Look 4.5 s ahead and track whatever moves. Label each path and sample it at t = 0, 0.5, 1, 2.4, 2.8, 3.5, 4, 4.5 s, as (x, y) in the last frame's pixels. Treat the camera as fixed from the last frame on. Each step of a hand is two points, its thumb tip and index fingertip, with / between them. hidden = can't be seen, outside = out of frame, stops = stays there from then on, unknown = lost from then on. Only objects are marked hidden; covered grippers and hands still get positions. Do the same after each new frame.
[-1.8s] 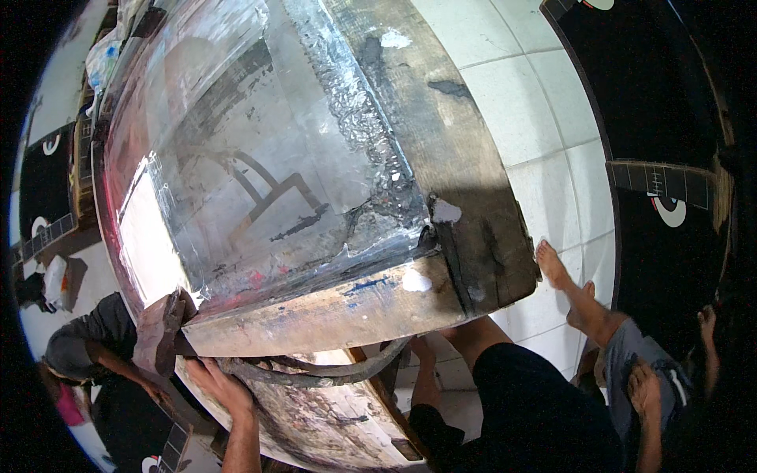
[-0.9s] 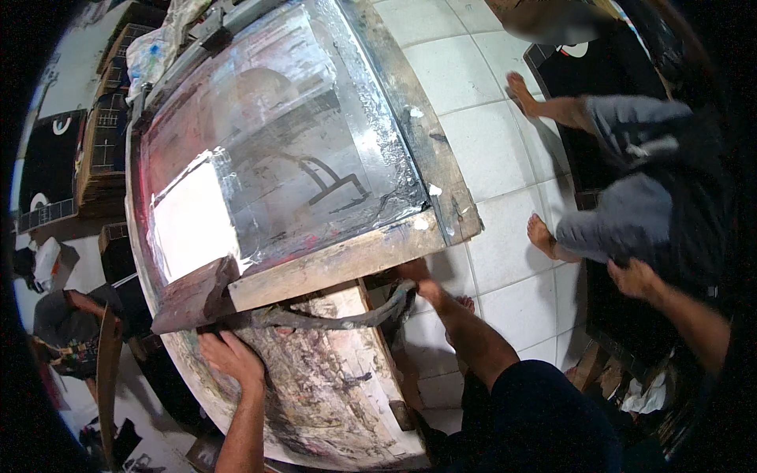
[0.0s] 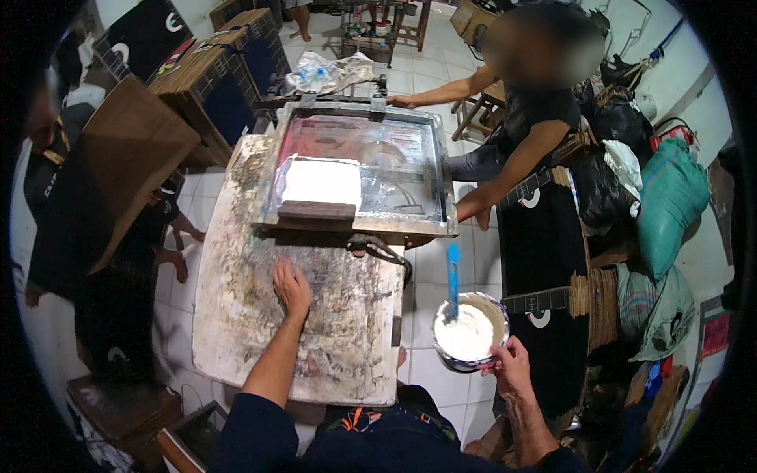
bucket of white ink: (470, 332) (308, 305) (327, 306) (333, 278) (317, 308) (314, 323) stops
blue-handled spatula: (453, 281) (270, 260) (286, 277) (358, 261) (347, 270) (332, 162) (350, 167) (369, 172)
left hand: (297, 270)/(287, 258) (285, 375)/(267, 363) (318, 341)/(308, 333) (306, 306)/(307, 303) (286, 339)/(289, 336) (288, 351)/(288, 342) stops
right hand: (492, 347)/(500, 350) (336, 316)/(349, 316) (300, 271)/(271, 252) (370, 246)/(386, 254) (371, 249)/(387, 259) (356, 159)/(362, 170) (375, 168)/(383, 172) (389, 170)/(391, 183)

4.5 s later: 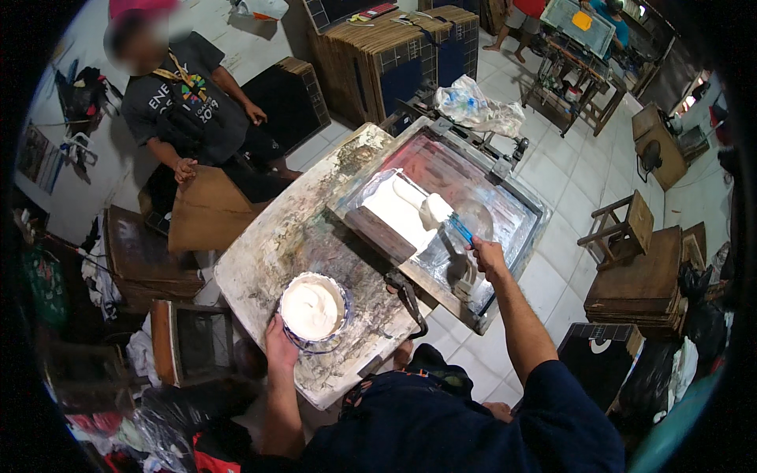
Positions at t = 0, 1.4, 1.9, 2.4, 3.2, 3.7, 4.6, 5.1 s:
bucket of white ink: (313, 310) (339, 296) (320, 287) (379, 388) (435, 368) hidden hidden hidden
blue-handled spatula: (455, 225) (357, 283) (333, 280) (413, 375) (439, 364) hidden hidden hidden
left hand: (276, 314)/(286, 305) (293, 291)/(306, 287) (284, 268)/(311, 275) (327, 307)/(352, 315) (311, 316)/(299, 273) (314, 327)/(297, 283) (324, 334)/(310, 290) (326, 194)/(340, 212)
right hand: (474, 235)/(468, 248) (352, 337)/(356, 323) (321, 281)/(312, 282) (392, 371)/(385, 367) (429, 366)/(424, 365) (388, 312)/(391, 312) (487, 368)/(492, 368) (353, 241)/(376, 225)

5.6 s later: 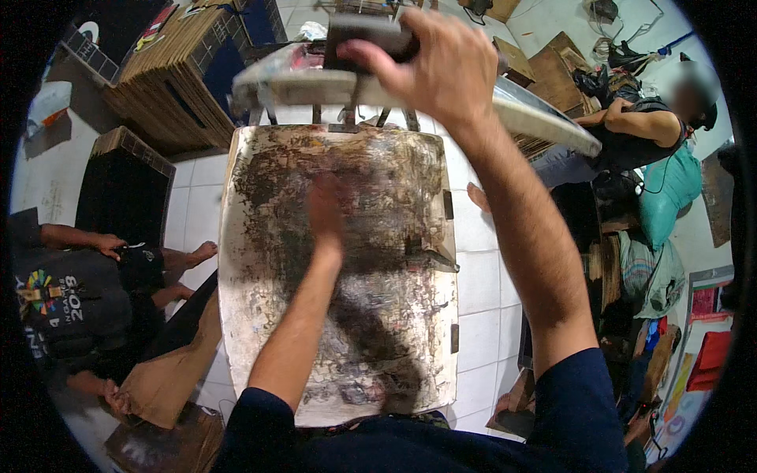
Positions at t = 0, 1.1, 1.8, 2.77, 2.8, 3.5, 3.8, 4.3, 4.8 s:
wooden screen-printing frame: (414, 83) (423, 34) (410, 35) (389, 20) (387, 21) (353, 38) (371, 31) (389, 33) (396, 35)
dark wooden squeegee: (373, 41) outside outside hidden hidden hidden hidden hidden hidden
board with black printed fabric: (175, 367) (175, 367) (175, 367) (267, 290) (269, 290) (367, 308) (344, 309) (341, 304) (338, 300)
left hand: (326, 175)/(340, 182) (298, 378)/(267, 368) unknown
right hand: (346, 60)/(403, 31) outside outside outside outside outside outside outside outside

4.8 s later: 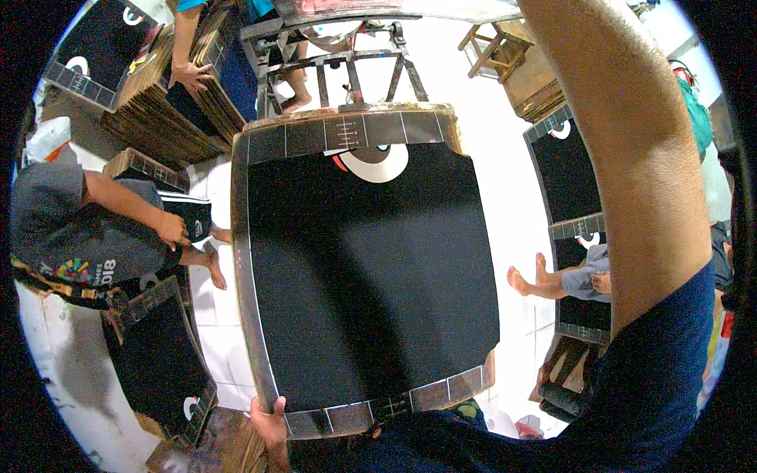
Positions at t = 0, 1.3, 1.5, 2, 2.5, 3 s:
wooden screen-printing frame: (390, 7) outside stops
board with black printed fabric: (367, 270) (366, 247) stops
left hand: (284, 398)/(271, 397) (383, 143)/(359, 120) unknown

